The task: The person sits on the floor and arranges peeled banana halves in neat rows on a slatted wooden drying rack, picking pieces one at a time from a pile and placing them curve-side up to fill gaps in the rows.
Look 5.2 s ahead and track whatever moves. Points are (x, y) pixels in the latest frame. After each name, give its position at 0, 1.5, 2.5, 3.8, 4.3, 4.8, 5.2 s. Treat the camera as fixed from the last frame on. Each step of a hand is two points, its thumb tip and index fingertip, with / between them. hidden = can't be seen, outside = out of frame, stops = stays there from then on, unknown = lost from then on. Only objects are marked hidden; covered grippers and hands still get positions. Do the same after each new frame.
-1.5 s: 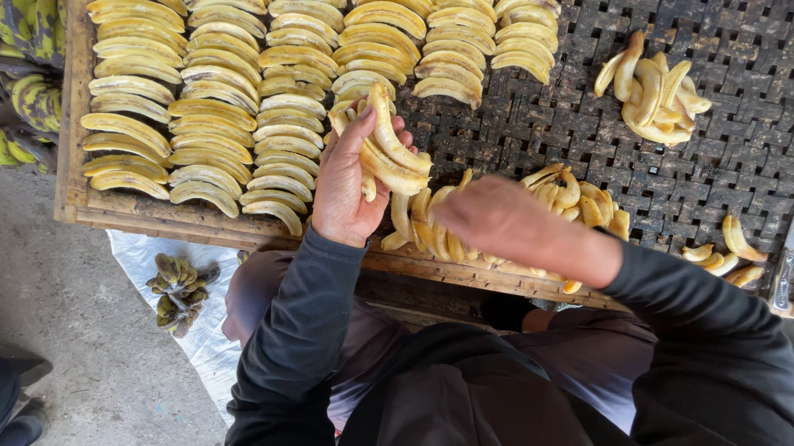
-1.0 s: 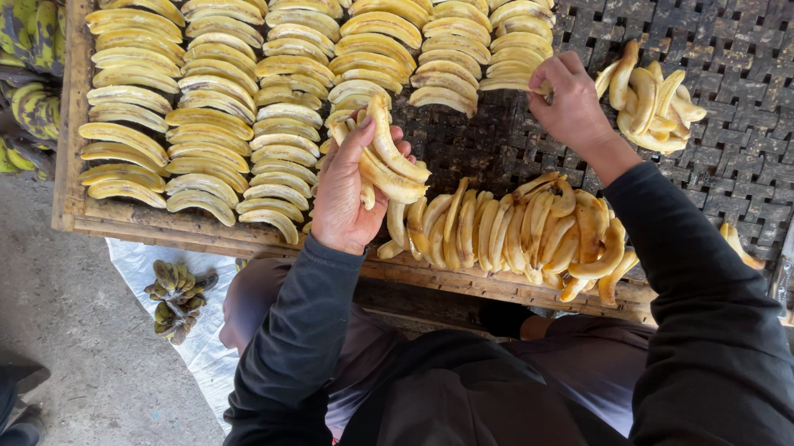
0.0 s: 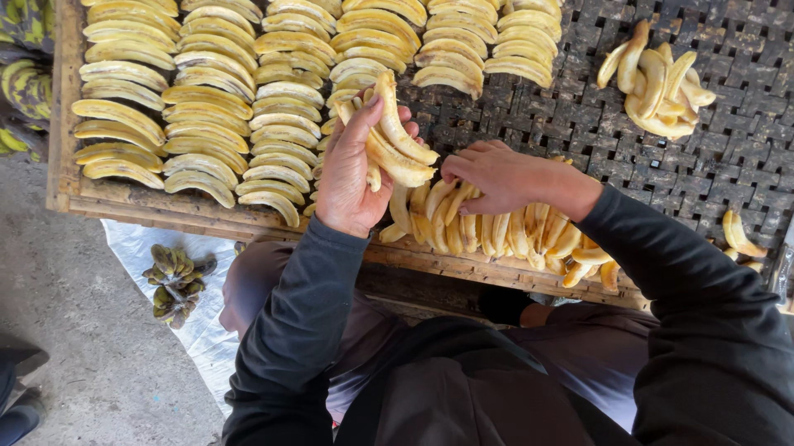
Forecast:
bunch of peeled banana halves: (392, 139) (389, 136) (373, 129) (381, 132) (382, 132) (353, 123) (352, 122)
peeled banana half: (457, 202) (437, 199) (426, 198) (510, 99) (509, 99) (498, 105) (501, 98)
left hand: (373, 101)/(384, 92) (367, 100)/(381, 91) (341, 93)/(365, 82) (356, 99)/(372, 86) (359, 99)/(375, 90) (323, 88)/(343, 76) (320, 87)/(341, 77)
right hand: (462, 215)/(452, 184) (438, 207)/(431, 174) (431, 194)/(438, 182) (526, 105)/(528, 84) (531, 93)/(536, 85) (525, 108)/(495, 97) (508, 125)/(500, 105)

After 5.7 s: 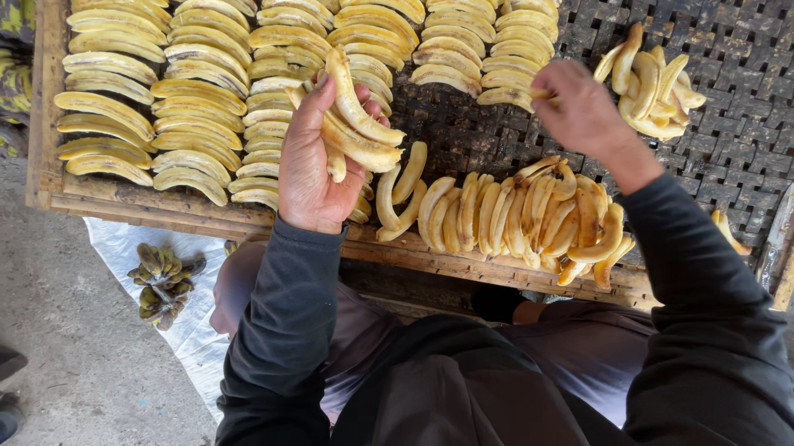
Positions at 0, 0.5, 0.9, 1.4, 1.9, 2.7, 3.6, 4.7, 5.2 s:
bunch of peeled banana halves: (352, 119) (348, 126) (339, 130) (335, 140) (337, 143) (339, 142) (348, 142) stops
small banana fragment: (541, 93) outside outside outside outside outside outside outside outside
left hand: (322, 84)/(344, 73) (320, 88)/(336, 82) (310, 95)/(322, 85) (310, 105)/(320, 96) (310, 110)/(323, 100) (316, 112)/(326, 101) (323, 104)/(337, 97) stops
right hand: (539, 98)/(541, 91) outside outside outside outside outside outside outside outside

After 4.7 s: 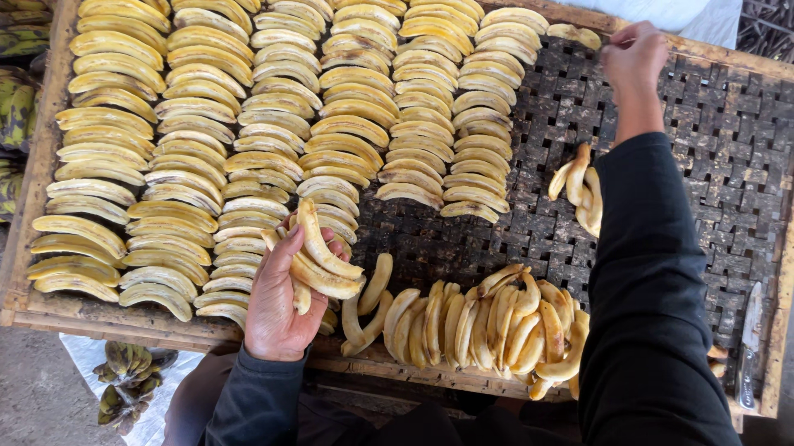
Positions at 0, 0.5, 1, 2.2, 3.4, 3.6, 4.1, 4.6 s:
bunch of peeled banana halves: (319, 258) (320, 257) (331, 255) (307, 236) (261, 246) (250, 251) (254, 250) (247, 257)
peeled banana half: (377, 282) (377, 282) (377, 282) (381, 271) (315, 261) (275, 266) stops
curved peeled banana half: (350, 312) (350, 312) (350, 312) (350, 312) (350, 312) (353, 324) (320, 275) (303, 284)
left hand: (294, 231)/(307, 217) (294, 228)/(305, 215) (304, 227)/(320, 213) (266, 213)/(291, 197) (205, 226)/(237, 210) (193, 229)/(229, 215) (199, 228)/(233, 214) (184, 240)/(225, 222)
right hand: (607, 41)/(611, 26) (594, 35)/(587, 26) (569, 51)/(567, 43) (381, 236)/(394, 212) (354, 234)/(342, 221) (385, 280)/(359, 285) (346, 263)/(343, 245) (415, 293)/(414, 265)

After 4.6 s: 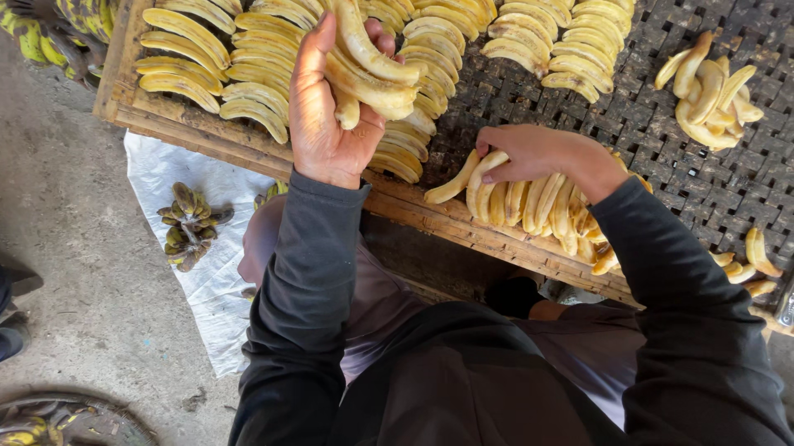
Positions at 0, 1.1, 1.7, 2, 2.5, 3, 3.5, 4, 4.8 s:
bunch of peeled banana halves: (370, 66) (359, 65) (362, 64) (360, 60) (359, 61) (303, 55) (309, 54) (327, 54) (340, 56)
thick peeled banana half: (479, 176) (420, 82) stops
peeled banana half: (455, 183) (455, 183) (441, 122) (412, 33) (427, 53) stops
peeled banana half: (485, 198) (485, 198) (485, 198) (485, 198) (473, 185) (455, 116) (645, 52) (596, 60) (565, 100)
left hand: (320, 27)/(356, 21) (303, 19)/(340, 14) (311, 24)/(343, 19) (307, 16)/(340, 10) (309, 13)/(343, 11) (238, 10)/(276, 7) (249, 13)/(280, 6) (275, 8)/(304, 2) (286, 15)/(313, 3)
right hand: (483, 177)/(483, 152) (451, 176)/(447, 150) (433, 137)/(447, 129) (411, 51)/(423, 19) (480, 182)/(470, 169) (478, 106)/(479, 105) (675, 32)/(667, 28) (627, 63)/(611, 63) (568, 103)/(563, 89)

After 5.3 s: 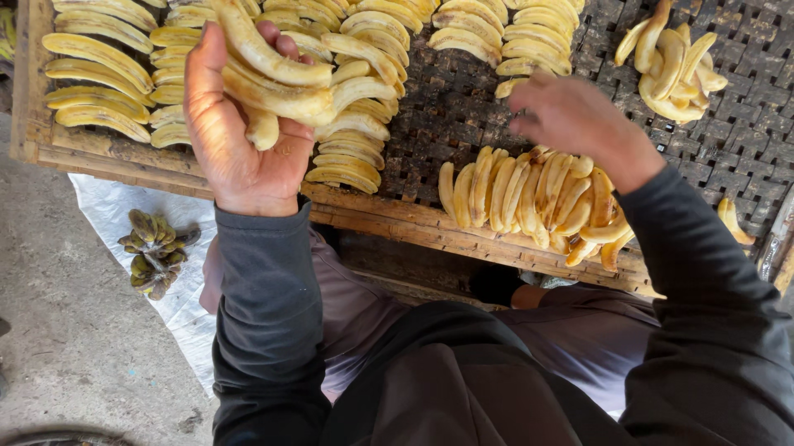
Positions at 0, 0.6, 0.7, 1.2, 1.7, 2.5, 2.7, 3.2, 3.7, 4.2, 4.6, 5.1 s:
bunch of peeled banana halves: (273, 74) (274, 79) (276, 80) (268, 83) (276, 83) (286, 86) (288, 85) (286, 88) (290, 87) (299, 82) (308, 78) (319, 90)
peeled banana half: (480, 186) (484, 202) (482, 196) (484, 180) (405, 187) (394, 186) (392, 186) (410, 190) stops
peeled banana half: (445, 188) (445, 188) (445, 188) (445, 188) hidden hidden hidden (402, 167) (411, 175) stops
peeled banana half: hidden hidden hidden hidden hidden hidden hidden hidden (467, 197) (467, 175) (438, 152) (414, 156)
left hand: (205, 34)/(238, 20) (200, 34)/(238, 27) (201, 34)/(240, 31) (193, 40)/(231, 36) (207, 39)/(243, 37) (208, 49)/(247, 28) (213, 47)/(255, 28) (221, 42)/(258, 39) (222, 43)/(262, 41) (236, 39)/(267, 31) (244, 35)/(276, 30) (258, 45)/(287, 36)
right hand: (511, 136)/(516, 117) (489, 212)/(483, 198) (486, 214)/(482, 201) (500, 178)/(493, 171) (423, 182)/(426, 173) (401, 198)/(399, 171) (404, 190)/(398, 170) (422, 166)/(426, 165) (450, 174)/(450, 157) (474, 210)/(460, 192) (453, 156)/(454, 141) (429, 167)/(430, 147)

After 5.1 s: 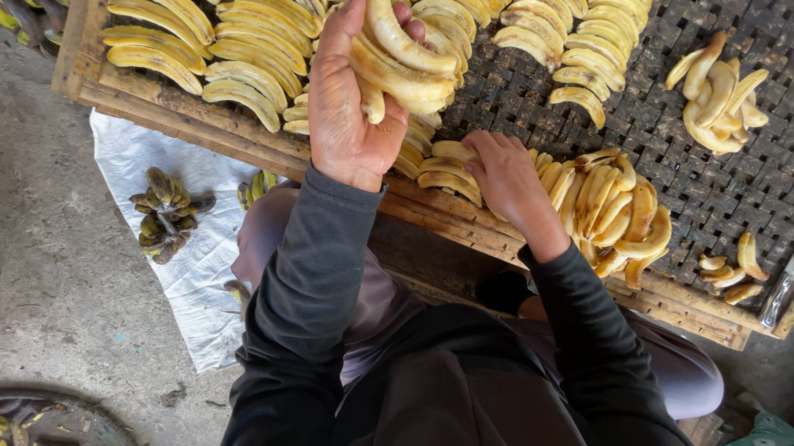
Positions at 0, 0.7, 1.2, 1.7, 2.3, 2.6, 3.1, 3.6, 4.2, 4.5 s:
peeled banana half: hidden hidden hidden (466, 122) (468, 138) stops
curved peeled banana half: (507, 195) (507, 195) (507, 195) (507, 195) (507, 195) (494, 204) (537, 187) (674, 108) (672, 117) (672, 117)
left hand: (347, 7)/(375, 4) (349, 5)/(378, 4) (351, 5)/(381, 4) (353, 6)/(382, 8) (353, 16)/(380, 10) (358, 15)/(384, 12) (358, 12)/(383, 13) (354, 8)/(381, 8) (363, 9)/(395, 7) (355, 10)/(389, 9)
right hand: (465, 164)/(469, 144) (446, 166)/(453, 133) (442, 164)/(443, 140) (465, 132)/(479, 124) (485, 191)/(496, 176) (471, 218)/(484, 184) (540, 190)/(544, 181) (685, 118)/(690, 107) (501, 167)/(494, 140) (468, 150)/(457, 120)

